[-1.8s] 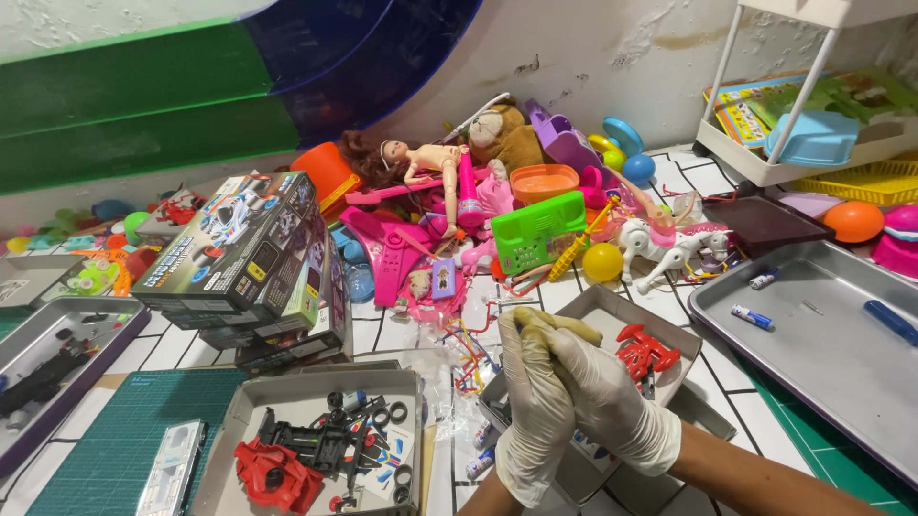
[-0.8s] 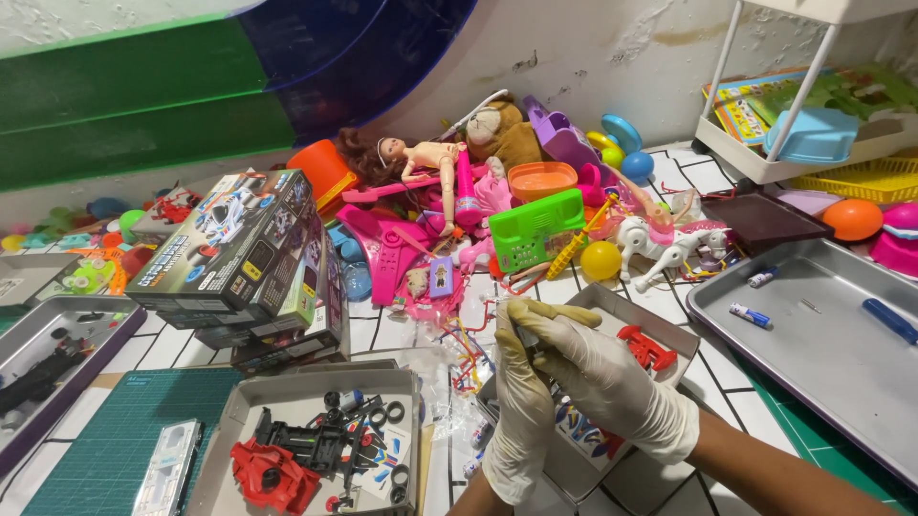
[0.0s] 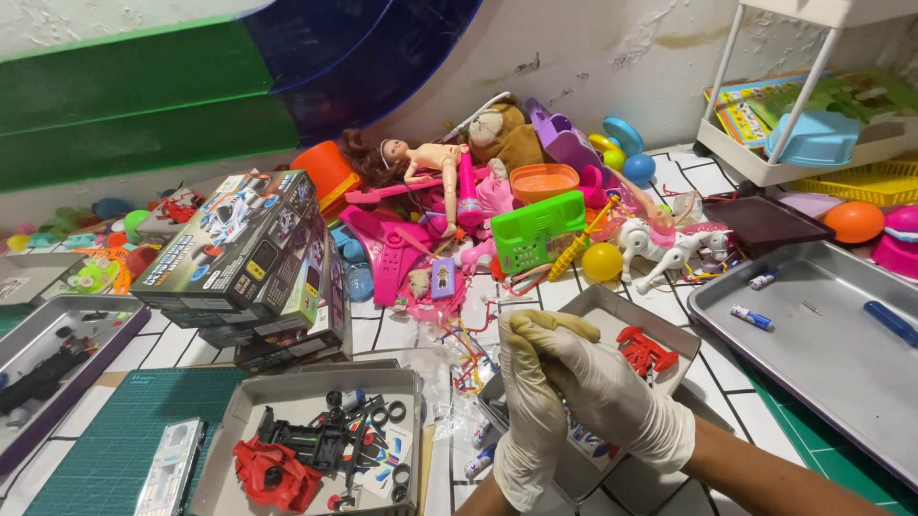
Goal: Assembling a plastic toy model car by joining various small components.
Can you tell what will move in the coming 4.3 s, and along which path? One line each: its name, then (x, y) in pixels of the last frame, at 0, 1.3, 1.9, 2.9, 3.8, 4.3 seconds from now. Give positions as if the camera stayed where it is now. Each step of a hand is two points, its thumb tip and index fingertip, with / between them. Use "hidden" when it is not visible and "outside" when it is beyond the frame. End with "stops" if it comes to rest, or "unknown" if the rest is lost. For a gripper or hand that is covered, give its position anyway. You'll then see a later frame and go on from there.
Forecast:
small silver motor with blue end cap: hidden (549, 314) (545, 314) (558, 325) (580, 328) (570, 327)
left hand: (516, 329)/(574, 330) (529, 306)/(546, 300) (536, 307)/(540, 311) (546, 310)/(554, 308) (527, 322)/(529, 318) (522, 324)/(526, 313)
right hand: (540, 367)/(527, 327) (546, 337)/(543, 286) (536, 337)/(530, 280) (537, 337)/(528, 293) (574, 343)/(577, 326) (565, 339)/(568, 332)

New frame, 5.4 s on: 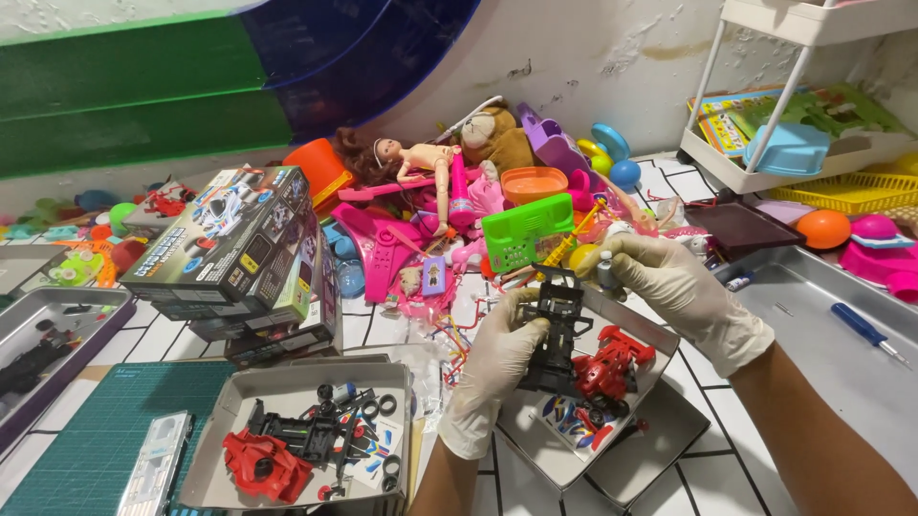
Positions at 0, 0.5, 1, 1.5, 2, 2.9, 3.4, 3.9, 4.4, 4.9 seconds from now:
small silver motor with blue end cap: (607, 272) (566, 286) (548, 290) (547, 289) (545, 290) (541, 289) (541, 299) stops
left hand: (557, 328)/(551, 291) (557, 319)/(544, 285) (554, 317)/(540, 290) (550, 314)/(533, 287) (547, 313)/(534, 283) (551, 313)/(531, 286) (539, 294)/(526, 295) (552, 294)/(534, 292) (544, 298)/(528, 295) (552, 300)/(534, 294)
right hand: (604, 251)/(590, 268) (561, 289)/(563, 266) (551, 288)/(551, 274) (558, 288)/(551, 270) (552, 290)/(547, 269) (552, 286)/(546, 268) (549, 306)/(539, 282) (551, 294)/(564, 266) (554, 294)/(556, 276) (552, 297)/(556, 282)

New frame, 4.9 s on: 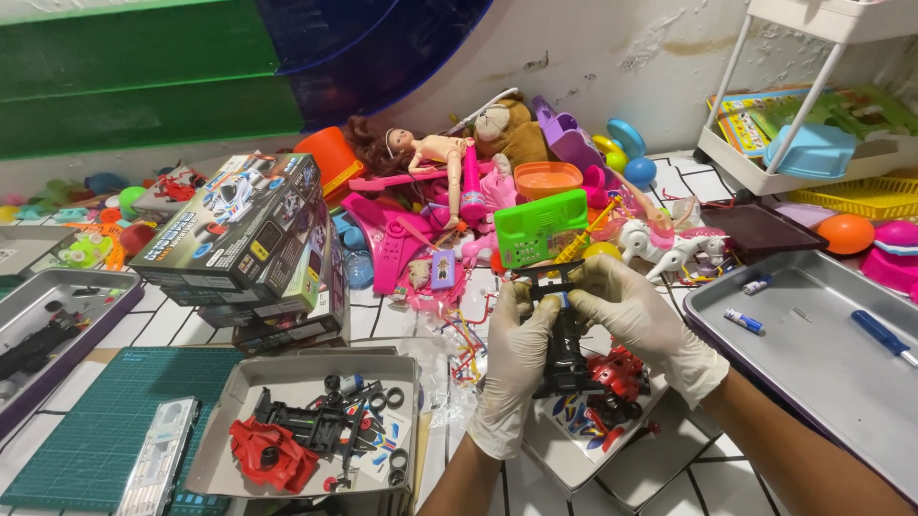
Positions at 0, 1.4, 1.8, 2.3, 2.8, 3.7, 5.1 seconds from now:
left hand: (567, 297)/(548, 290) (545, 288)/(528, 286) (566, 300)/(550, 294) (562, 294)/(544, 286) (574, 306)/(557, 292) (573, 310)/(560, 292) (560, 300)/(536, 280)
right hand: (565, 294)/(569, 278) (566, 309)/(557, 271) (573, 310)/(566, 287) (576, 313)/(564, 287) (579, 312)/(574, 290) (576, 304)/(587, 286) (573, 300)/(572, 278)

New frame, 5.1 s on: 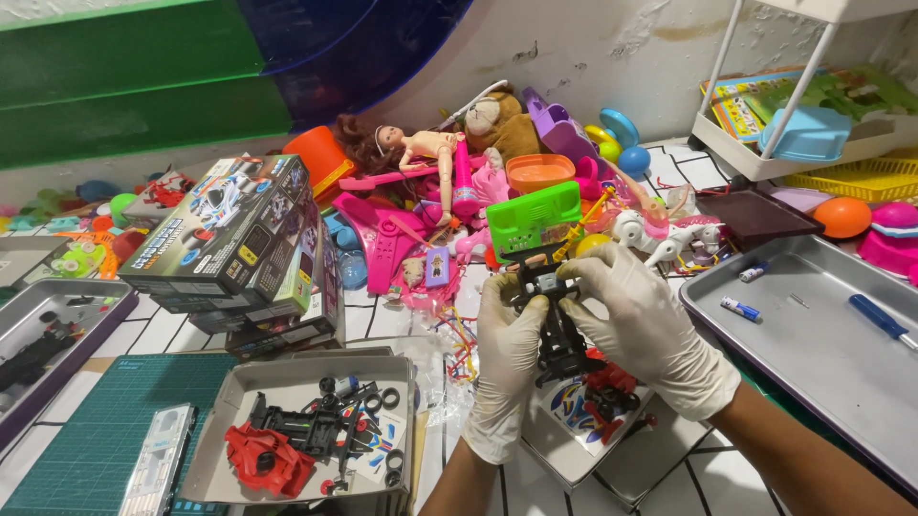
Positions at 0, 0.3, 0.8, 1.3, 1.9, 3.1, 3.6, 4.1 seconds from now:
black toy car chassis: (556, 322) (563, 328) (566, 325) (563, 323) (567, 323) (561, 316) (573, 317) (575, 329)
left hand: (551, 294)/(526, 274) (558, 299)/(540, 280) (561, 303)/(545, 273) (560, 302)/(538, 270) (558, 320)/(545, 280) (556, 298)/(527, 259) (563, 295)/(544, 268) (568, 302)/(549, 286)
right hand: (564, 294)/(561, 272) (571, 297)/(563, 279) (579, 298)/(568, 283) (577, 299)/(569, 282) (568, 298)/(568, 288) (573, 288)/(584, 248) (555, 297)/(575, 269) (557, 298)/(565, 272)

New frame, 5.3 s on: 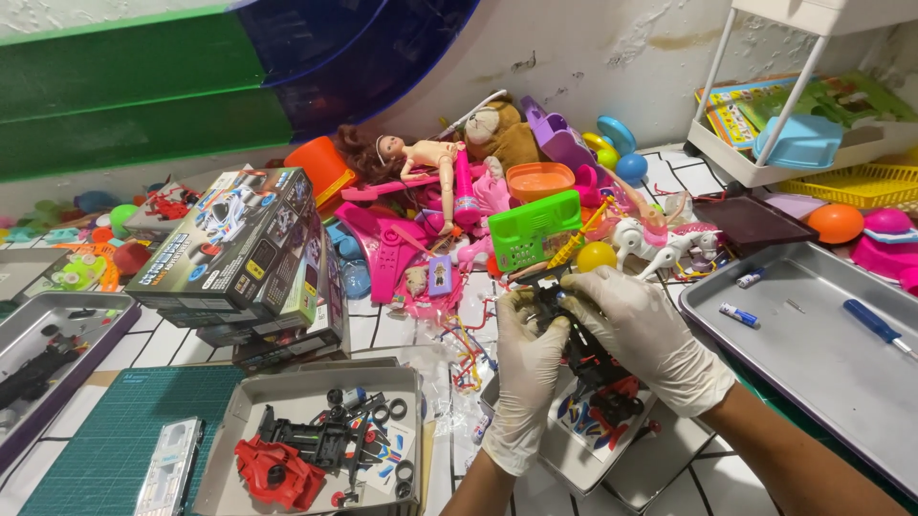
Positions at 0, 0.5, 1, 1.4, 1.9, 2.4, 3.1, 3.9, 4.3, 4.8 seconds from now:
small silver motor with blue end cap: (561, 297) (608, 266) hidden hidden hidden hidden hidden hidden hidden hidden
right hand: (569, 300)/(566, 283) (608, 266)/(594, 266) (591, 292)/(584, 276) (588, 308)/(573, 306) (588, 319)/(569, 298) (590, 313)/(572, 305) (586, 314)/(567, 294) (588, 306)/(569, 302) (587, 315)/(566, 299) (598, 312)/(575, 298)

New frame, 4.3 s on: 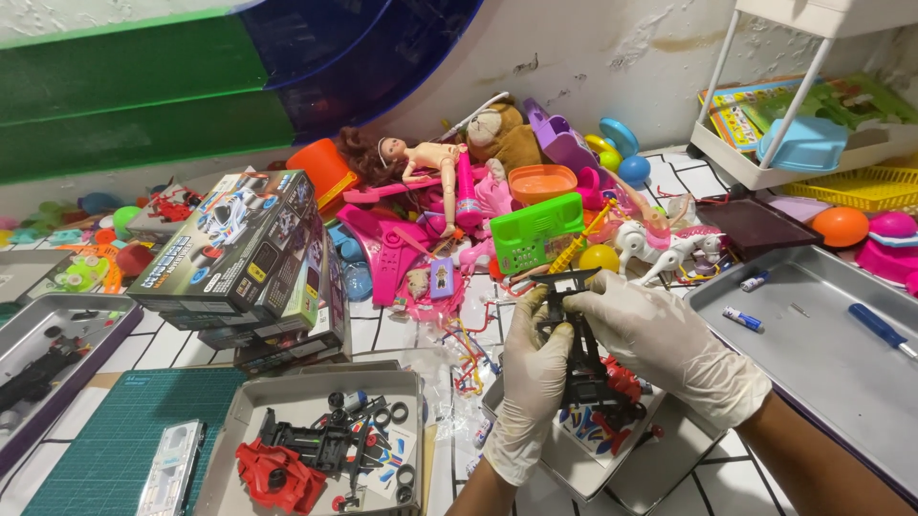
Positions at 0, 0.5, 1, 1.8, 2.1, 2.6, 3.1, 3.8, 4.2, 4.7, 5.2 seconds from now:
small silver motor with blue end cap: hidden hidden hidden hidden hidden (623, 301) (610, 300) (590, 299) (579, 307) (574, 306) (570, 306)
left hand: (567, 326)/(549, 287) (566, 330)/(554, 289) (567, 331)/(545, 287) (574, 329)/(545, 287) (573, 328)/(545, 287) (574, 329)/(552, 290) (564, 332)/(544, 291) (566, 335)/(545, 284) (570, 337)/(547, 287) (559, 315)/(545, 290) (535, 311)/(532, 290)
right hand: (589, 318)/(568, 302) (601, 316)/(578, 301) (599, 305)/(600, 298) (603, 325)/(584, 304) (605, 320)/(590, 304) (597, 327)/(606, 308) (604, 287)/(594, 278) (592, 305)/(569, 283) (577, 315)/(566, 296) (569, 321)/(570, 311) (578, 313)/(573, 301)

